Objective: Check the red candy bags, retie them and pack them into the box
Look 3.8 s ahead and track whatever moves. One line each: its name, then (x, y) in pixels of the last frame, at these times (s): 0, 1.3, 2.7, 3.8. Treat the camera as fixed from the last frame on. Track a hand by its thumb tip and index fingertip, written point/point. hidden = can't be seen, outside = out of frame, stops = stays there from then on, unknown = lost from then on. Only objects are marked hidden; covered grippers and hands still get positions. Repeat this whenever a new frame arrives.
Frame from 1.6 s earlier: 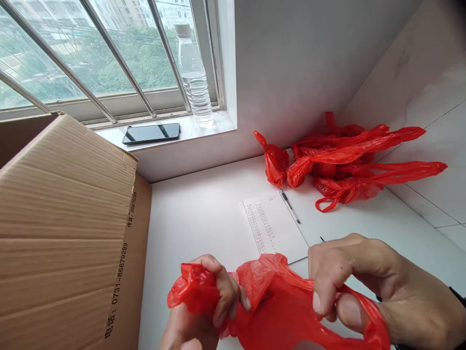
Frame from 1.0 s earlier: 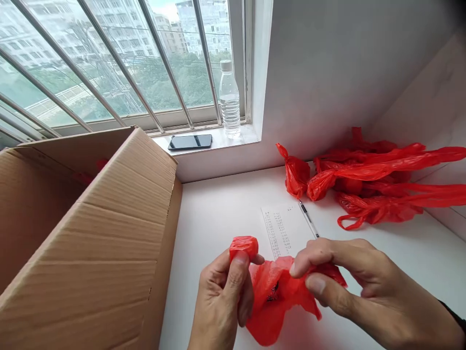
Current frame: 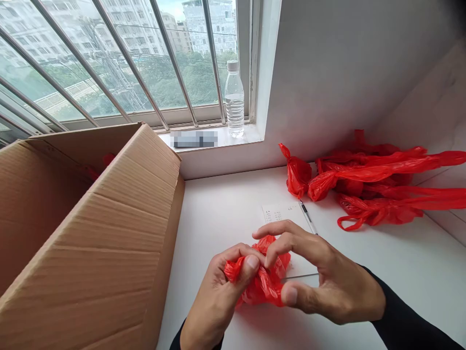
left hand: (261, 256)/(265, 279) (235, 310)/(239, 308) (269, 294)/(269, 264) (269, 291)/(268, 262)
right hand: (279, 306)/(266, 268) (295, 241)/(294, 249) (275, 286)/(262, 259) (272, 286)/(263, 257)

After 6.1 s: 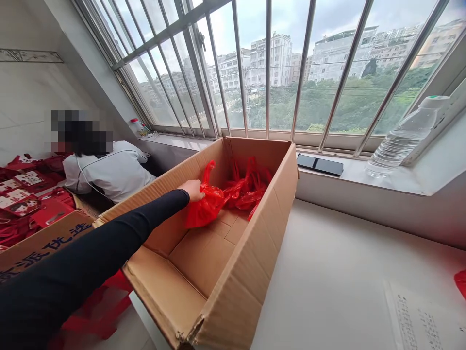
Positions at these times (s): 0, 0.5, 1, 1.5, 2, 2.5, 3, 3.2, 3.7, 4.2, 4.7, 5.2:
red plastic candy bag: (205, 205) (217, 207) hidden hidden hidden hidden hidden hidden hidden hidden hidden hidden
left hand: (205, 196)/(202, 191) (224, 170)/(219, 167) unknown

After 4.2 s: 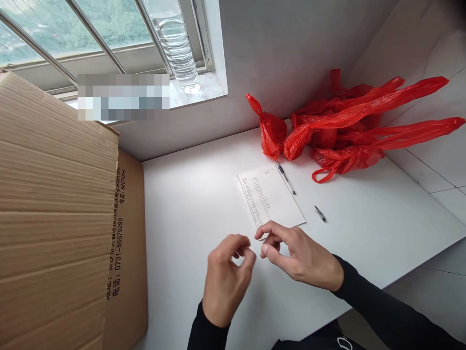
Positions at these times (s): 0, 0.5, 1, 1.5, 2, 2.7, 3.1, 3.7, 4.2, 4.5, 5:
red plastic candy bag: (272, 133) (272, 133) (272, 133) (272, 133) (269, 131) (246, 269) (241, 264) (246, 267) (242, 266) (244, 265) (246, 263)
left hand: (249, 249)/(251, 253) (205, 236)/(214, 243) (230, 239)/(240, 234) (239, 239)/(230, 224) (228, 248)/(224, 234) (218, 245)/(224, 228) (221, 255)/(215, 251) (235, 263)/(240, 245) (236, 259)/(242, 250) (238, 260)/(243, 252) (228, 261)/(233, 257)
right hand: (266, 249)/(257, 244) (253, 251)/(247, 248) (255, 243)/(246, 248) (267, 199)/(265, 206) (258, 151)/(259, 144) (290, 274)/(278, 278) (264, 262)/(265, 259) (256, 260)/(254, 255) (252, 256)/(245, 258) (248, 250)/(248, 255) (274, 208)/(269, 205)

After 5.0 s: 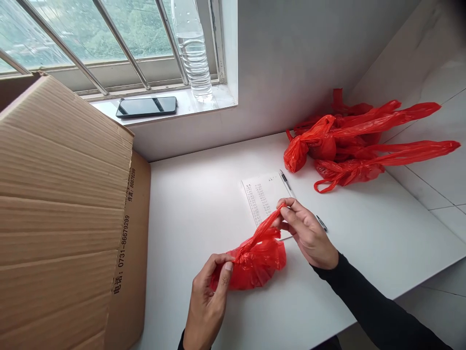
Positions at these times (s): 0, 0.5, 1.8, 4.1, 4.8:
red plastic candy bag: (251, 264) (245, 267) (252, 267) (261, 311) (248, 310)
left hand: (231, 263)/(236, 260) (229, 267)/(230, 264) (223, 281)/(220, 265) unknown
right hand: (280, 212)/(274, 210) (261, 259)/(249, 234) (286, 259)/(284, 249) (268, 303)/(261, 288) (268, 255)/(262, 259)

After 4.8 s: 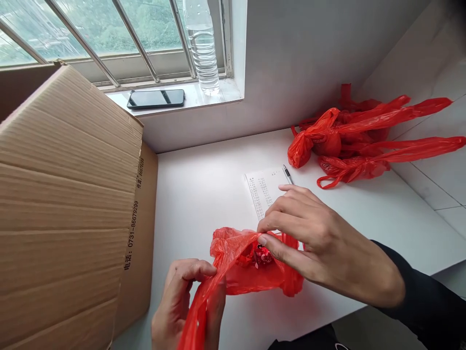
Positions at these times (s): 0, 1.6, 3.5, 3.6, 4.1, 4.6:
red plastic candy bag: (248, 262) (240, 251) (231, 257) (231, 257) (228, 258) (237, 260)
left hand: (219, 275)/(213, 277) (202, 233)/(208, 233) unknown
right hand: (267, 234)/(261, 239) (274, 278)/(254, 269) (256, 263)/(245, 260) (256, 263)/(243, 251) (246, 258)/(241, 252) (291, 238)/(285, 234)

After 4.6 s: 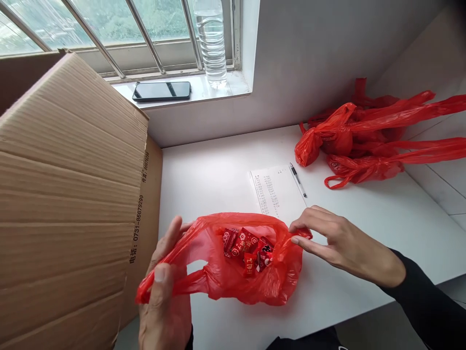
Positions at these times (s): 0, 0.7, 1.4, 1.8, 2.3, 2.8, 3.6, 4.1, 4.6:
red plastic candy bag: (244, 259) (286, 289) (251, 277) (248, 279) (248, 275) (244, 268) (246, 249) (244, 251) (249, 251)
left hand: (156, 260)/(178, 227) (228, 273)/(247, 258) (247, 260)/(248, 284) (253, 252)/(256, 301) (237, 246)/(249, 269) (242, 264)/(253, 254) (218, 289)/(226, 280) (233, 290)/(244, 269) (252, 313)/(265, 304)
right hand: (298, 238)/(292, 234) (352, 306)/(367, 320) (271, 265)/(256, 251) (259, 265)/(255, 259) (259, 261)/(252, 257) (254, 227)/(236, 233) (276, 210)/(277, 214) (270, 210)/(261, 213) (275, 194)/(272, 202)

